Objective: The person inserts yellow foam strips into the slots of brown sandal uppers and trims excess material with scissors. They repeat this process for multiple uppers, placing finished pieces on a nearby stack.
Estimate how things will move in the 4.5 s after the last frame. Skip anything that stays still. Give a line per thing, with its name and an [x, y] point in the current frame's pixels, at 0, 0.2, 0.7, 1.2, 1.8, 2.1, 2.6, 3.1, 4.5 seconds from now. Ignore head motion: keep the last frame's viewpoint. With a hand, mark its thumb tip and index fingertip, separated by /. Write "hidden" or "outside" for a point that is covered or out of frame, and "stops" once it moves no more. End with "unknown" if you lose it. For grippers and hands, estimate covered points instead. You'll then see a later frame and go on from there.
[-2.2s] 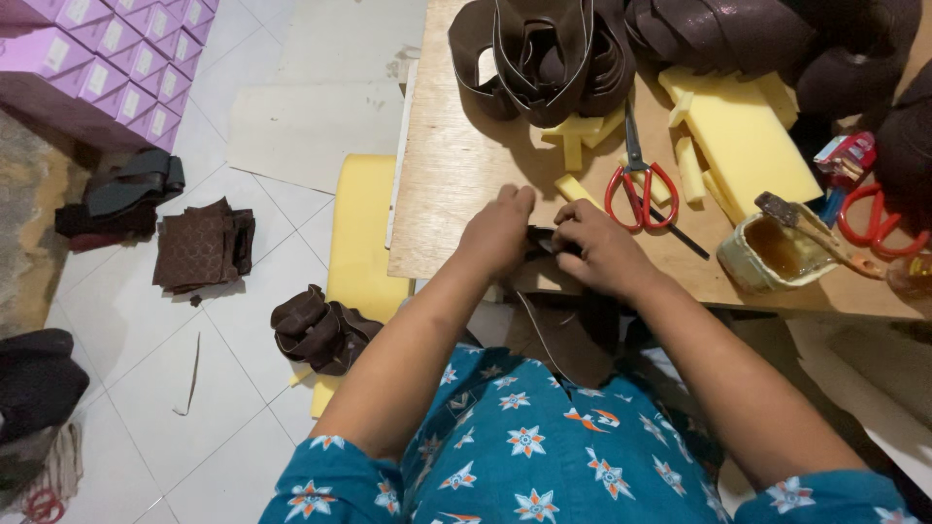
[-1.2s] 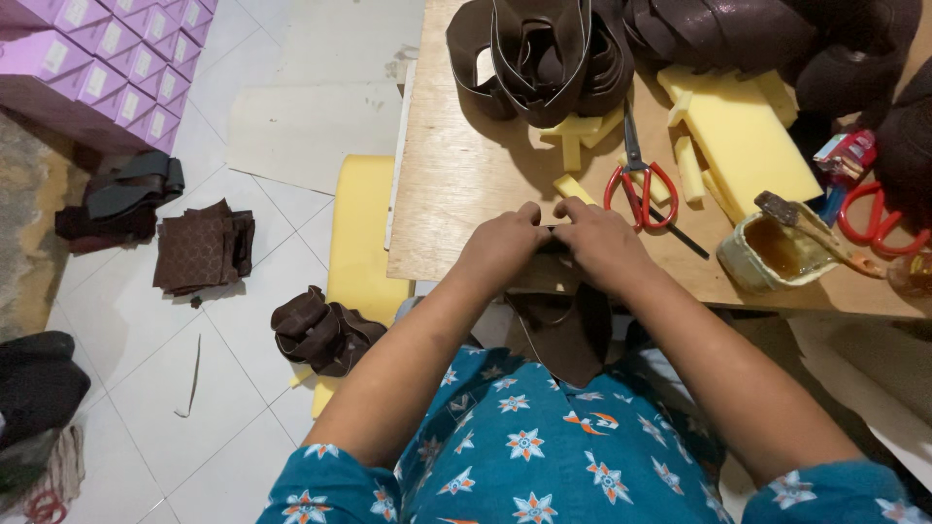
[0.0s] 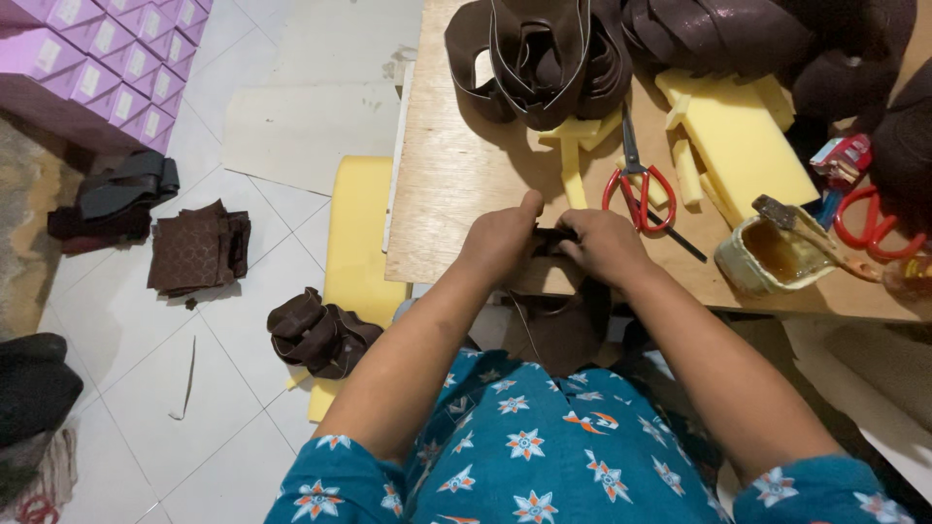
brown leather sandal upper: [559, 303] [566, 297] [536, 248] [580, 107] [622, 145] [605, 155] [616, 200] [610, 159] [472, 261]
left hand: [537, 230]/[536, 206] [535, 214]/[523, 186] [525, 215]/[533, 179] [564, 238]/[527, 235] [533, 205]/[534, 186] [523, 202]/[519, 188] [534, 223]/[537, 200] [552, 273]/[558, 247] [559, 233]/[548, 237]
right hand: [558, 246]/[561, 226] [565, 229]/[570, 218] [570, 222]/[569, 215] [586, 193]/[578, 194] [562, 205]/[550, 210] [575, 211]/[560, 212] [570, 207]/[563, 192] [573, 207]/[571, 199] [573, 230]/[570, 232]

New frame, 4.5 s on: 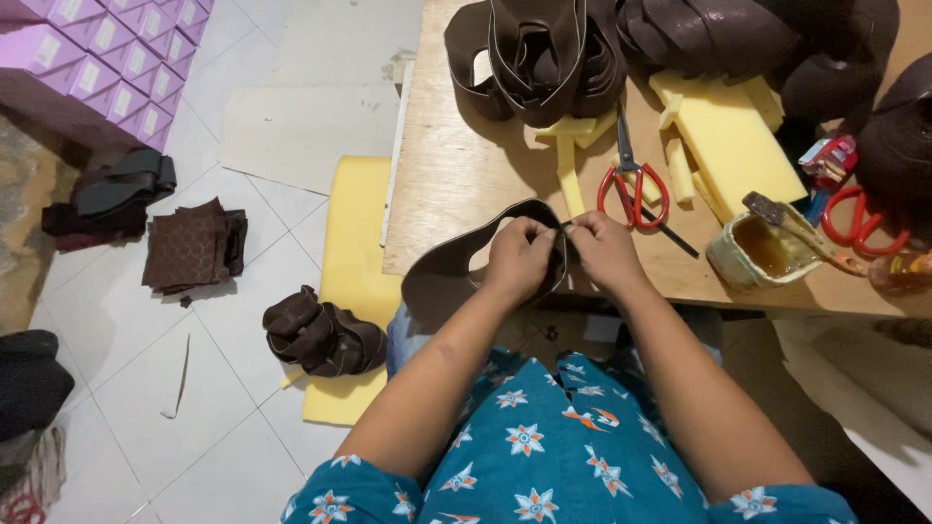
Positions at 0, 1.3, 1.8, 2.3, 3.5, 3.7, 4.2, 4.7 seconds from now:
left hand: [555, 231]/[544, 235] [540, 241]/[537, 235] [527, 249]/[532, 233] [536, 253]/[538, 236] [542, 242]/[541, 241] [549, 242]/[537, 237] [549, 244]/[539, 239] [552, 273]/[546, 254]
right hand: [569, 228]/[565, 231] [554, 241]/[559, 225] [549, 245]/[554, 230] [551, 248]/[552, 240] [561, 243]/[563, 231] [567, 242]/[566, 230] [561, 236]/[562, 231] [548, 241]/[560, 216]

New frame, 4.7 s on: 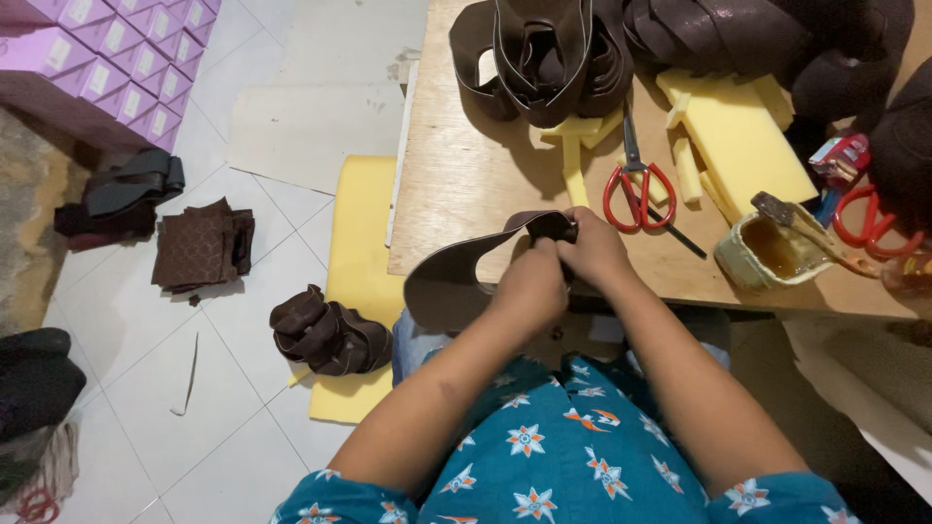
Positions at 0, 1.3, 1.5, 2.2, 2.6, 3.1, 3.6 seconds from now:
brown leather sandal upper: [469, 265] [571, 150] [540, 165] [553, 177] [556, 205] [540, 203] [568, 189]
left hand: [557, 274]/[551, 254] [522, 223]/[524, 211] [522, 222]/[526, 214] [493, 213]/[478, 194] [520, 232]/[483, 200] [509, 226]/[464, 201] [501, 224]/[477, 208]
right hand: [554, 241]/[566, 216] [546, 214]/[539, 207] [543, 221]/[537, 215] [533, 235]/[524, 242] [548, 221]/[537, 222] [521, 232]/[509, 227] [532, 254]/[523, 238]

